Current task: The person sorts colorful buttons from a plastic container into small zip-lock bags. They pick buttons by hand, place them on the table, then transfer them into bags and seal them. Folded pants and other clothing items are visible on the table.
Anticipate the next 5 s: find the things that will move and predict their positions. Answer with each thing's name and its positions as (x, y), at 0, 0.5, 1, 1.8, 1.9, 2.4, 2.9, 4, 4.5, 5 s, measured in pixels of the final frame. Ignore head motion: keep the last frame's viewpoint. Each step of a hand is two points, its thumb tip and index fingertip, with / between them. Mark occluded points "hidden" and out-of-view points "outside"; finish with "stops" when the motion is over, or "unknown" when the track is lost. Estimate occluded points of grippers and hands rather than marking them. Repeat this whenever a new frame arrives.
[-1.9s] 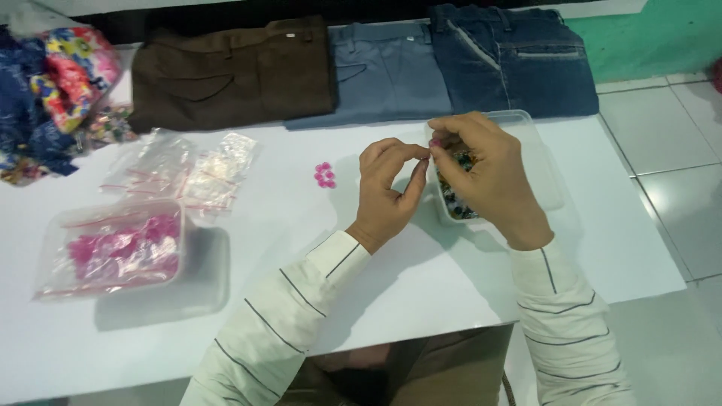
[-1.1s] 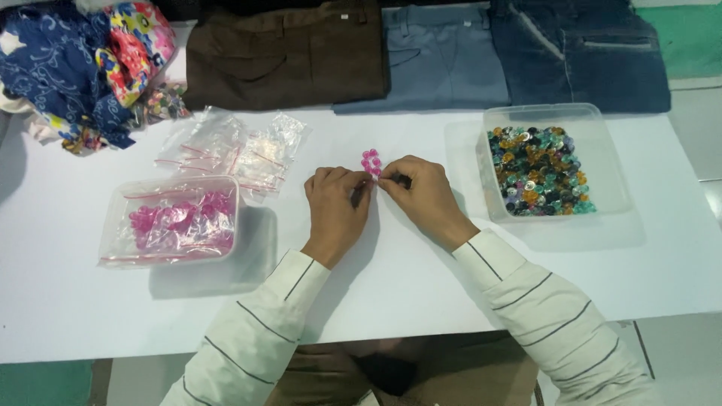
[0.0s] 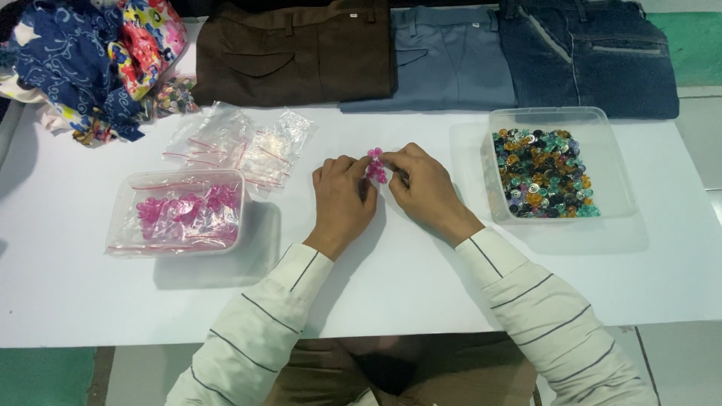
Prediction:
small clear zip-lock bag: hidden hidden hidden (259, 160) (257, 156) (333, 143) (354, 138) (362, 157) (363, 164) (343, 152)
left hand: (368, 185)/(368, 162) (369, 180)/(367, 155) (316, 171)/(308, 125) (337, 171)/(325, 127) (333, 175)/(320, 130) (351, 169)/(316, 108) (373, 156)/(348, 105) (382, 173)/(368, 125) (377, 177)/(373, 143) (356, 159)/(346, 125)
right hand: (398, 175)/(380, 161) (387, 174)/(378, 155) (349, 194)/(340, 182) (289, 168)/(284, 162) (291, 161)/(286, 156) (341, 139)/(335, 142) (361, 138)/(351, 139) (369, 146)/(364, 145) (378, 151)/(373, 146) (376, 154)/(367, 143)

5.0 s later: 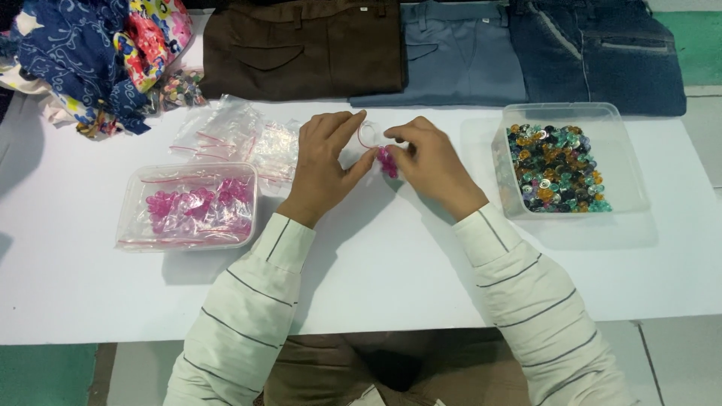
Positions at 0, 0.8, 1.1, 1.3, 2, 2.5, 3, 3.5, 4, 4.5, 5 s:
bunch of pink buttons: (387, 162) (381, 167) (381, 167) (381, 167) (381, 167) (381, 167) (375, 164) (353, 161) (344, 159) (349, 161) (354, 162)
right hand: (394, 145)/(385, 134) (396, 152)/(395, 142) (386, 128)/(385, 117) (397, 127)/(392, 116) (402, 155)/(394, 150) (401, 124)/(395, 108) (390, 169)/(384, 162) (391, 124)/(383, 111) (372, 179)/(374, 161) (401, 111)/(397, 107) (380, 132)/(379, 131)

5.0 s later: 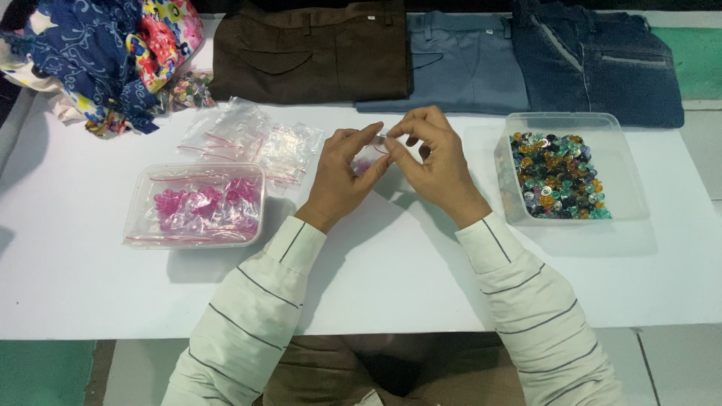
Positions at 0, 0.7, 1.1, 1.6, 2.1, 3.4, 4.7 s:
bunch of pink buttons: (362, 166) (389, 192) (389, 186) (388, 187) (389, 206) (256, 275) (202, 241)
small clear zip-lock bag: (371, 155) (387, 174) (378, 171) (381, 170) (385, 181) (265, 233) (213, 221)
left hand: (390, 155)/(381, 124) (371, 161)/(371, 154) (361, 162)/(363, 150) (362, 162)/(358, 155) (365, 192)/(364, 155) (238, 229)/(229, 201) (209, 228)/(209, 195)
right hand: (388, 137)/(387, 136) (393, 142)/(398, 138) (381, 161)/(391, 174) (373, 177)/(393, 166) (399, 181)/(403, 165) (292, 240)/(301, 230) (232, 271)/(231, 230)

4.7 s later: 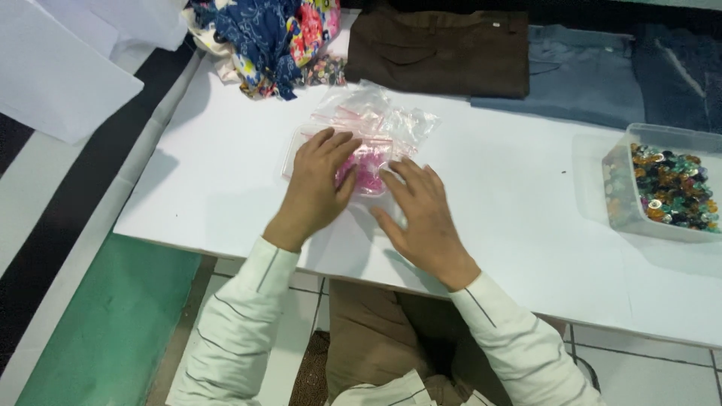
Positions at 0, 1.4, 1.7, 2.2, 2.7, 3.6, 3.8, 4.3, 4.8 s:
left hand: (355, 172)/(361, 144) (612, 218)/(644, 191) (620, 220)/(672, 188) (609, 220)/(659, 176) (608, 216)/(658, 176) (606, 219)/(655, 177) stops
right hand: (372, 208)/(379, 173) (655, 233)/(688, 206) (655, 251)/(673, 225) (717, 188)/(699, 169) outside/(698, 199) (682, 225)/(648, 220) (698, 210)/(668, 197) (696, 204)/(674, 194) (687, 180)/(679, 177)

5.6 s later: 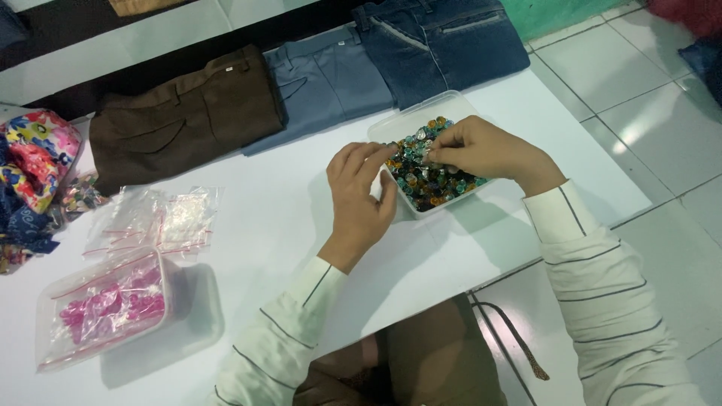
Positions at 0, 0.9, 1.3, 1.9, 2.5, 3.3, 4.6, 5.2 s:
translucent gray button: (396, 148) (381, 141) (377, 139) (300, 189) (282, 192) (279, 194) hidden (284, 194)
translucent gray button: hidden (417, 137) (410, 128) (313, 184) (294, 191) (286, 192) hidden (291, 192)
left hand: (384, 172)/(399, 146) (377, 148)/(382, 138) (372, 147)/(375, 137) (297, 191)/(301, 184) (277, 197)/(279, 188) (278, 201)/(279, 188) (327, 209)/(340, 193) (382, 161)/(399, 151)
right hand: (435, 157)/(429, 163) (425, 140)/(423, 134) (417, 125)/(413, 123) (316, 187)/(313, 186) (293, 199)/(293, 188) (294, 192)/(290, 179) (377, 209)/(365, 207) (426, 168)/(417, 163)

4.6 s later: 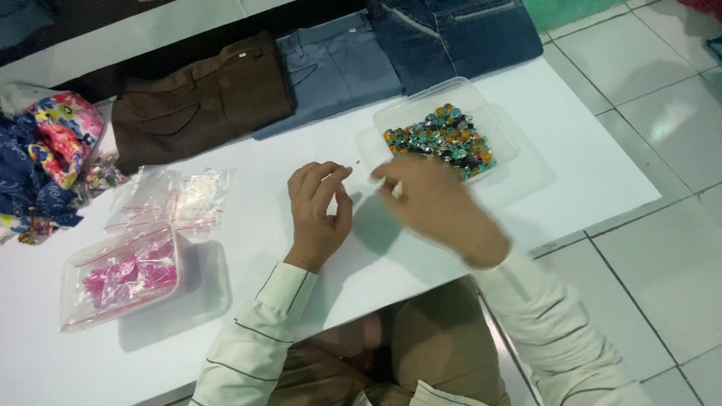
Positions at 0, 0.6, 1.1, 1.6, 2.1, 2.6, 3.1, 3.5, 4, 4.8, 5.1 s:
translucent gray button: hidden hidden (425, 124) (408, 124) (406, 126) (407, 129) (344, 154) (295, 189) stops
translucent gray button: hidden hidden hidden hidden (425, 132) (420, 129) (368, 140) (310, 185) (305, 185) stops
left hand: (338, 187)/(351, 171) (393, 141)/(411, 131) (420, 134)/(425, 120) (404, 131)/(409, 121) (400, 134)/(405, 122) (405, 135)/(408, 124) (339, 157)/(341, 149) (292, 194)/(294, 189) stops
right hand: (387, 188)/(375, 186) (437, 151)/(428, 147) (425, 126)/(418, 129) (417, 155)/(419, 150) (432, 136)/(426, 142) (423, 134)/(418, 142) (377, 149)/(372, 155) (319, 189)/(318, 192) (312, 184)/(319, 190) (308, 184)/(309, 183) (312, 187)/(311, 185)

